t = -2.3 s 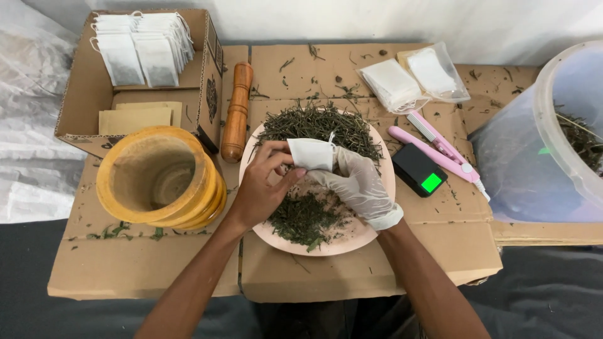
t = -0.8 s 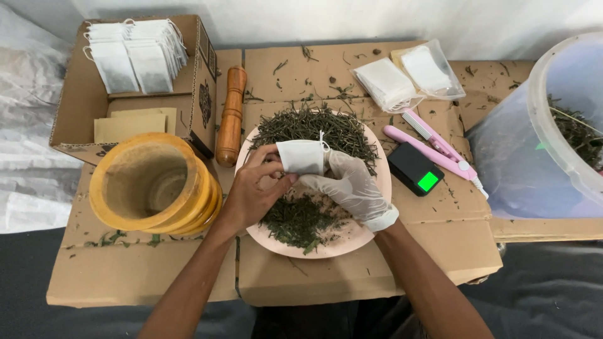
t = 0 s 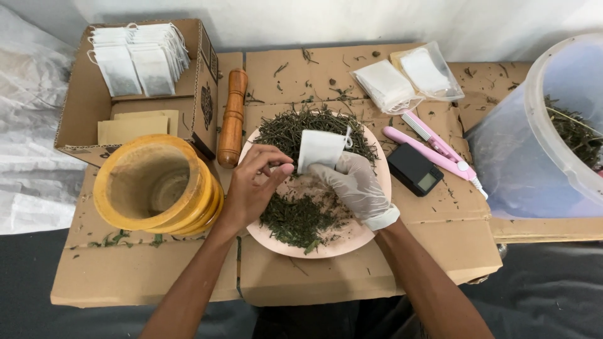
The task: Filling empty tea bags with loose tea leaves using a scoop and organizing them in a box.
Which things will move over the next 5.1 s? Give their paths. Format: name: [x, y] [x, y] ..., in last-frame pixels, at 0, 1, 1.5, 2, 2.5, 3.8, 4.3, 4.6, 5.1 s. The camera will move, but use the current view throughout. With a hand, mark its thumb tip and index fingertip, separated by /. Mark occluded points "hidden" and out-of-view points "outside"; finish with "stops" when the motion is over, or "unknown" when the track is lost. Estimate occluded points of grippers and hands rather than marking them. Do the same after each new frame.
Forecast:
filled white drawstring tea bag: [320, 151] [306, 157] [298, 152] [296, 150] [304, 156] [302, 147] [300, 146] [306, 148] [297, 143]
right hand: [295, 165]/[306, 162] [299, 170]/[304, 161] [340, 173]/[337, 164] [428, 175]/[436, 159] [318, 183]/[328, 149] [281, 179]/[287, 166] [305, 176]/[307, 169] [300, 174]/[299, 170] [296, 171]/[300, 159]

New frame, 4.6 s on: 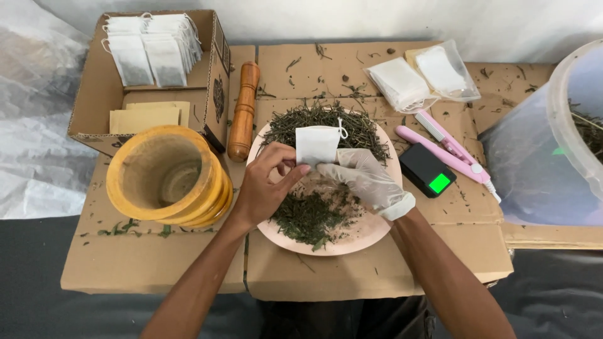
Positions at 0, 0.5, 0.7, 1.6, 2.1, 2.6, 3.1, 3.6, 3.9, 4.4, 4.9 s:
filled white drawstring tea bag: [317, 146] [308, 141] [311, 143] [314, 152] [312, 141] [309, 145] [311, 146] [320, 147] [321, 147] [329, 151] [328, 150]
right hand: [310, 172]/[308, 167] [306, 169]/[310, 157] [304, 171]/[308, 158] [300, 168]/[304, 158] [317, 168]/[316, 160] [319, 166]/[302, 165] [324, 172]/[312, 156] [320, 169]/[319, 160] [321, 168]/[326, 163] [303, 169]/[313, 164] [307, 171]/[318, 165]

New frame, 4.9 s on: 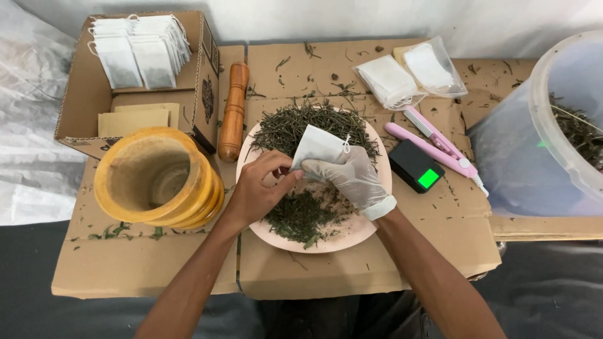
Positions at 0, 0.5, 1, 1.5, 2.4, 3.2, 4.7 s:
filled white drawstring tea bag: [318, 149] [316, 146] [296, 145] [296, 145] [304, 146] [330, 156] [416, 141]
left hand: [301, 171]/[299, 173] [300, 168]/[299, 170] [292, 165]/[287, 163] [301, 167]/[297, 162] [300, 164]/[296, 160] [305, 171]/[298, 161] [288, 153]/[291, 145]
right hand: [297, 170]/[308, 164] [305, 180]/[310, 169] [301, 169]/[304, 160] [307, 165]/[308, 159] [294, 167]/[295, 166] [323, 149]/[328, 141] [447, 133]/[463, 121]

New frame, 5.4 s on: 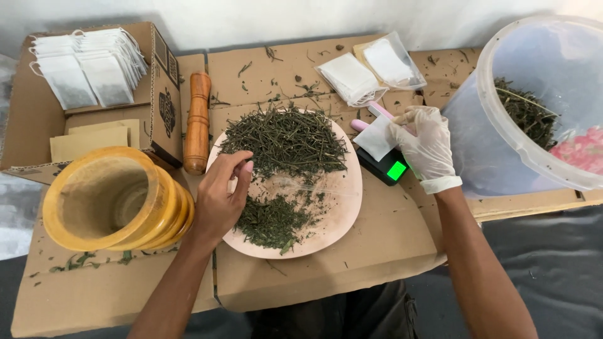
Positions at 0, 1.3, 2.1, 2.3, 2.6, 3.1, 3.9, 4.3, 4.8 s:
filled white drawstring tea bag: [376, 138] [85, 66] [52, 83] [57, 86] [52, 82] [50, 79] [74, 84] stops
left hand: [249, 163]/[253, 155] [106, 71]/[102, 80] [65, 118]/[78, 122] [76, 120]/[90, 119] [72, 120]/[90, 118] [85, 116]/[90, 106] [206, 124]/[203, 110] [331, 122]/[324, 115] [364, 97]/[359, 98]
right hand: [388, 128]/[397, 121] [109, 60]/[123, 62] [96, 85]/[93, 92] [93, 84]/[95, 88] [91, 78]/[86, 74] [101, 97]/[105, 94] [233, 121]/[229, 110] [363, 111]/[365, 104] [367, 99]/[365, 84]

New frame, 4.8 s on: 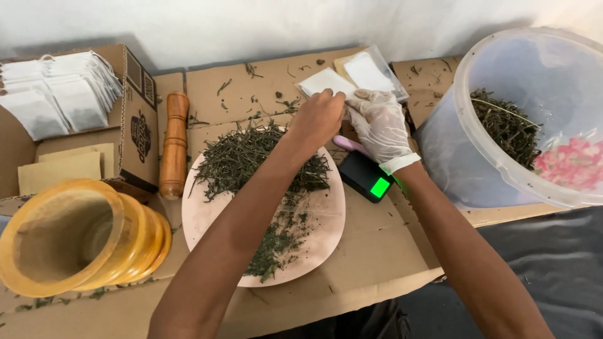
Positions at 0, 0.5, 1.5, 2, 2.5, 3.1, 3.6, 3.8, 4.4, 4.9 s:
empty white tea bag: hidden hidden [331, 89] [342, 121] [256, 173] [270, 190] [269, 185] [268, 185] [265, 190] [259, 184]
left hand: [340, 110]/[336, 111] [324, 100]/[326, 102] [345, 114]/[343, 98] [340, 148]/[329, 99] [243, 168]/[239, 143] [270, 187]/[270, 178] [264, 183]/[270, 178] [268, 185]/[268, 176] [263, 184]/[266, 180] [253, 177]/[258, 175]
right hand: [339, 114]/[336, 99] [337, 113]/[333, 91] [355, 107]/[356, 107] [367, 111]/[367, 113] [275, 165]/[278, 160] [276, 177]/[280, 181] [270, 176]/[273, 178] [272, 180]/[273, 177] [275, 183]/[272, 179] [265, 183]/[266, 169]

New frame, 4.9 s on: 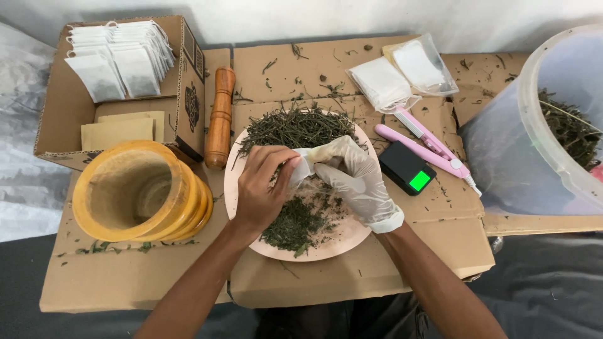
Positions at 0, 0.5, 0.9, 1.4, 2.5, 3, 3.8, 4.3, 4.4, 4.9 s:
empty white tea bag: [300, 167] [297, 171] [301, 175] [302, 179] [272, 164] [261, 165] [266, 170] [266, 172] [267, 171] [272, 174]
clear plastic spoon: hidden hidden hidden hidden [320, 171] [304, 147] [333, 182] [317, 193] [316, 194] [324, 184]
left hand: [296, 158]/[300, 157] [295, 161]/[300, 161] [299, 165]/[304, 169] [308, 179]/[313, 153] [285, 175]/[275, 146] [268, 174]/[266, 146] [275, 178]/[270, 152] [280, 182]/[272, 154] [280, 182]/[273, 154] [285, 188]/[276, 155]
right hand: [305, 166]/[308, 153] [294, 188]/[293, 172] [310, 191]/[302, 175] [302, 194]/[303, 174] [340, 184]/[337, 175] [337, 159]/[325, 156] [348, 137]/[343, 156] [322, 160]/[320, 177] [319, 160]/[316, 177] [341, 139]/[332, 158]

